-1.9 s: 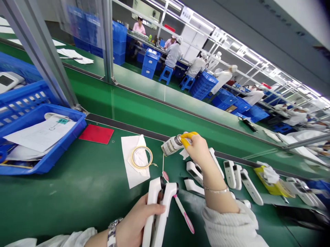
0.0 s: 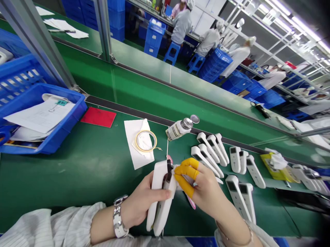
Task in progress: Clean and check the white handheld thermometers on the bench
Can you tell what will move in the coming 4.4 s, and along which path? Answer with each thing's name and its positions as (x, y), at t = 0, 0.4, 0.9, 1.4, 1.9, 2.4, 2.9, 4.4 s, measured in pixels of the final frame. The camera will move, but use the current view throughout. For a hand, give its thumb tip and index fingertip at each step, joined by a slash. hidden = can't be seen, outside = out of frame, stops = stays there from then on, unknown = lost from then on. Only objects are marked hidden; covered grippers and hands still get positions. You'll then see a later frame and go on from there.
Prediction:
white handheld thermometer: (166, 201) (169, 206) (170, 207) (170, 204) (169, 201) (165, 196) (167, 194) (170, 189)
small white wiping cloth: (178, 183) (181, 176) (188, 174) (192, 172) (187, 190) (179, 189) (186, 173) (191, 172)
left hand: (174, 194)/(171, 177) (177, 207)/(176, 184) (177, 213)/(178, 186) (176, 209)/(177, 187) (176, 206)/(176, 184) (174, 197)/(169, 170) (172, 199)/(170, 171) (159, 167)/(170, 167)
right hand: (180, 177)/(174, 177) (184, 175)/(179, 173) (193, 174)/(190, 170) (196, 177)/(192, 174) (190, 188)/(186, 186) (183, 185)/(179, 182) (191, 168)/(189, 163) (174, 185)/(173, 170)

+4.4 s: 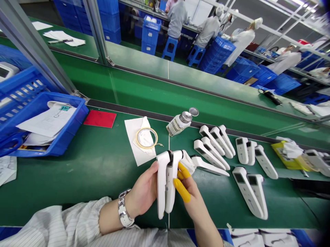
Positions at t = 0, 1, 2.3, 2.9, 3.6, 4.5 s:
white handheld thermometer: (161, 184) (155, 185) (156, 189) (155, 180) (158, 190) (162, 188)
white handheld thermometer: (172, 182) (174, 191) (171, 191) (187, 201) (189, 201) (192, 188)
left hand: (159, 162)/(171, 161) (155, 166)/(170, 161) (156, 174)/(176, 177) (151, 156)/(166, 158) (166, 170)/(169, 172) (159, 161)/(172, 166)
right hand: (175, 178)/(174, 164) (176, 189)/(170, 174) (187, 198)/(177, 176) (192, 184)/(182, 178) (200, 184)/(180, 180) (205, 178)/(188, 174)

